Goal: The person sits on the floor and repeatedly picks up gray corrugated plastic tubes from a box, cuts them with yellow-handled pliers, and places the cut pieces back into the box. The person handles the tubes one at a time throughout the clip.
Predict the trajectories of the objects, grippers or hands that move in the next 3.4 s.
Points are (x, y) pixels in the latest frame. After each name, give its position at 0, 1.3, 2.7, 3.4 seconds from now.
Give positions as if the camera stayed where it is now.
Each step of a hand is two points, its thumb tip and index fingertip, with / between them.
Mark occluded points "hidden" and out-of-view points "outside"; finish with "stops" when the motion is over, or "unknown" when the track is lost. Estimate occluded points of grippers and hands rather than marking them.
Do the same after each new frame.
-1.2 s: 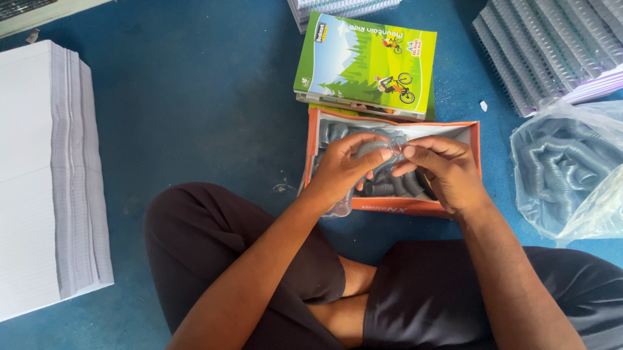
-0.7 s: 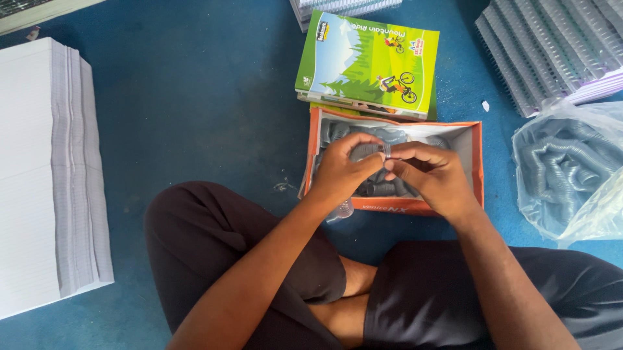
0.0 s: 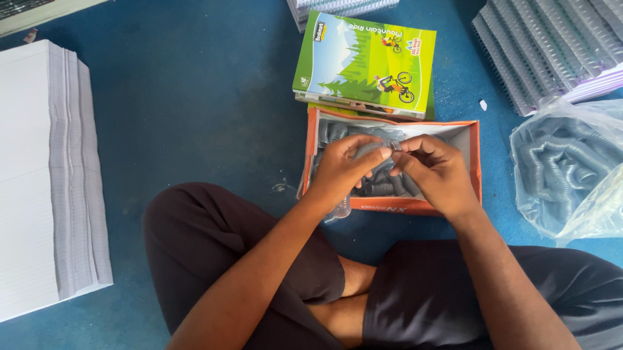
gray translucent coiled plastic tube: (362, 157) (362, 175) (366, 190) (365, 196)
left hand: (385, 153)/(383, 145) (377, 155)/(382, 151) (387, 159)/(387, 152) (394, 174)/(392, 160)
right hand: (398, 158)/(394, 152) (395, 161)/(391, 155) (410, 146)/(399, 144) (402, 146)/(399, 163)

